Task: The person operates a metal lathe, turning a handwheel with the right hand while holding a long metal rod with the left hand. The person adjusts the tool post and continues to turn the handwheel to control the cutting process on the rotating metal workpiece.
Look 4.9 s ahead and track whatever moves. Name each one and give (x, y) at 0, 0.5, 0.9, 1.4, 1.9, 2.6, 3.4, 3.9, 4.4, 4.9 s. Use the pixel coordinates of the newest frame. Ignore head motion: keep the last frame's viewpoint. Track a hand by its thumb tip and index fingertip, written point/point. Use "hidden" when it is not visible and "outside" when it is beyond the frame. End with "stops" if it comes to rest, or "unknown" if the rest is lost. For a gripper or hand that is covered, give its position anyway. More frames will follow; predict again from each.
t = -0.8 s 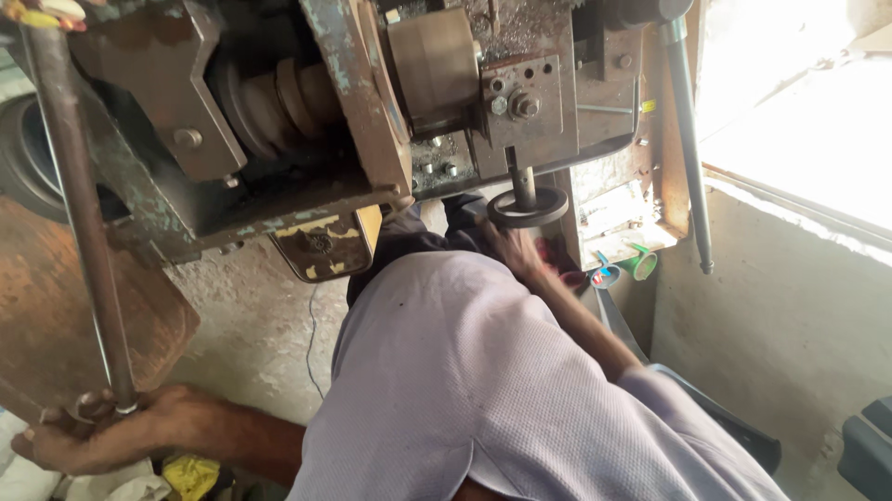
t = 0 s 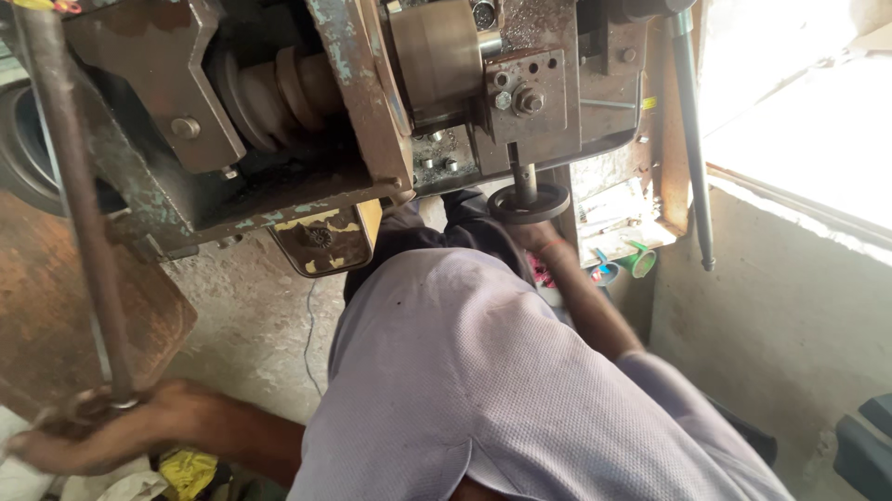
left hand: (33, 452)/(58, 419) (31, 443)/(21, 419) (36, 442)/(21, 416) (42, 440)/(15, 425) (29, 445)/(35, 413) (12, 446)/(41, 412) (26, 445)/(19, 415) (22, 437)/(43, 407) (39, 442)/(56, 409) (16, 443)/(50, 414)
right hand: (497, 218)/(498, 210) (510, 219)/(501, 227) (594, 189)/(549, 214) (582, 195)/(545, 218) (542, 227)/(533, 232) (533, 231)/(524, 229) (594, 184)/(546, 202) (502, 214)/(496, 216) (501, 217)/(505, 219) (535, 221)/(522, 219)

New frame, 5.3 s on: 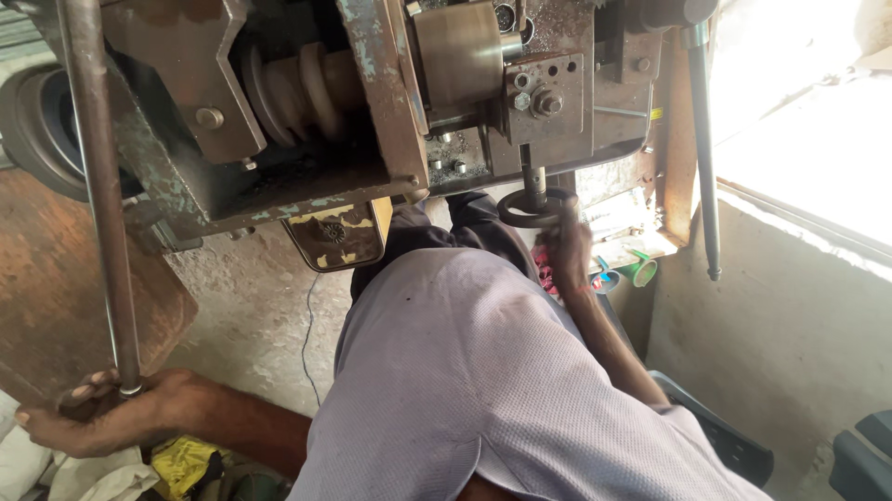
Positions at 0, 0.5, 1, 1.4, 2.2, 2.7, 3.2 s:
left hand: (32, 428)/(69, 401) (41, 429)/(51, 394) (37, 426)/(59, 393) (43, 426)/(52, 391) (31, 430)/(50, 397) (40, 426)/(57, 391) (31, 425)/(50, 398)
right hand: (561, 204)/(542, 215) (606, 185)/(557, 200) (508, 206)/(511, 211) (508, 226)/(504, 223) (526, 224)/(517, 226) (608, 187)/(561, 202) (507, 214)/(505, 218)

